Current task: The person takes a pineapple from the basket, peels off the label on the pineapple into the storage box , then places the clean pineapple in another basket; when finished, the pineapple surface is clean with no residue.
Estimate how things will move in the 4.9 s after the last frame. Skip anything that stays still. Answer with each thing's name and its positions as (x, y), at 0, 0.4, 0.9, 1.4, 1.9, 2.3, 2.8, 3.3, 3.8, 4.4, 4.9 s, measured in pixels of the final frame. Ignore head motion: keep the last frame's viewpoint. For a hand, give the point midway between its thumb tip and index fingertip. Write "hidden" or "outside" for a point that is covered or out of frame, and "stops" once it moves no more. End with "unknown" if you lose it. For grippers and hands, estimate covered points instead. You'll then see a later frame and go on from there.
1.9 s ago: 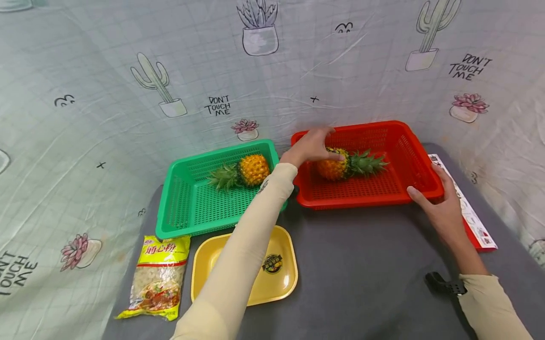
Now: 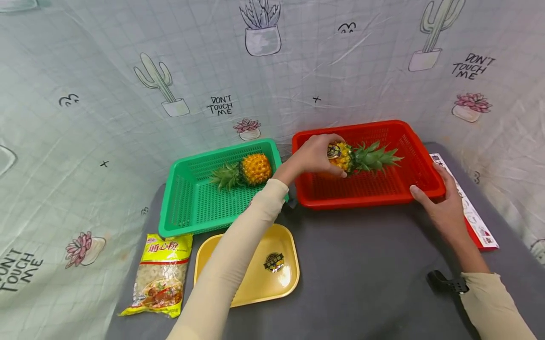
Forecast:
small pineapple: (347, 158) (351, 174) (347, 207) (359, 243) (355, 250) (354, 247) stops
round black and yellow label: (334, 151) (332, 166) (327, 198) (339, 231) (339, 240) stops
left hand: (346, 158) (346, 174) (343, 208) (353, 242) (352, 250) (350, 247) (350, 247) (350, 248) (343, 245) stops
right hand: (425, 177) (424, 176) (425, 177) (426, 177) (426, 177) (426, 176) (426, 177) (434, 182) (376, 210) (358, 226) (349, 240)

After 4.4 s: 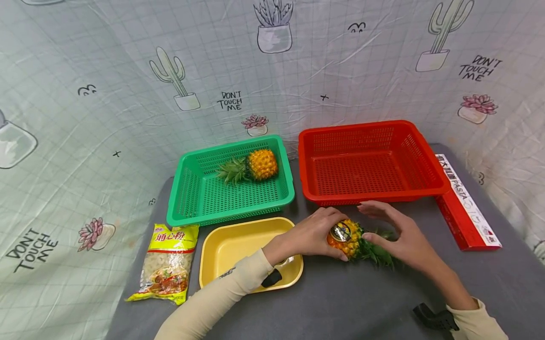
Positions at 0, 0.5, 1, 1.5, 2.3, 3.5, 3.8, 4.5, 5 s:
round black and yellow label: (341, 231) (341, 231) (341, 231) (341, 231) (343, 232) (296, 228) (275, 236) (257, 251) (251, 259)
left hand: (347, 240) (347, 240) (346, 240) (341, 233) (338, 230) (288, 225) (268, 233) (249, 247) (245, 253)
right hand: (362, 221) (353, 235) stops

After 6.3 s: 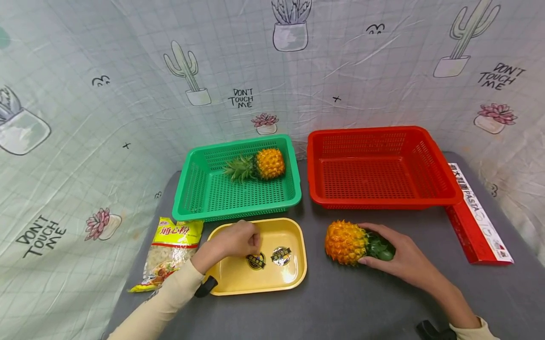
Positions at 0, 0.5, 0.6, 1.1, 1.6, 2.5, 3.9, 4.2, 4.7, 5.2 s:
left hand: (255, 250) (305, 236) (319, 236) (356, 237) (369, 245) (362, 253) (361, 254) (361, 254) (360, 255) (358, 240)
right hand: (359, 242) (358, 242) (359, 242) (359, 242) (362, 242) (370, 236) (442, 180) stops

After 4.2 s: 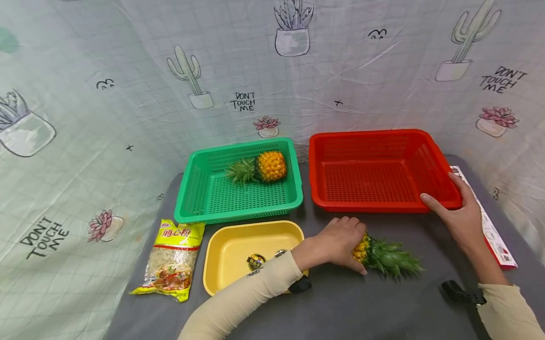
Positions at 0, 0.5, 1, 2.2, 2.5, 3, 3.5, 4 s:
small pineapple: (363, 251) (362, 251) (358, 241) (275, 171) (261, 170) (246, 177) (246, 188) (247, 191)
left hand: (363, 257) (361, 258) (359, 243) (275, 173) (261, 169) (249, 179) (249, 188) (250, 192)

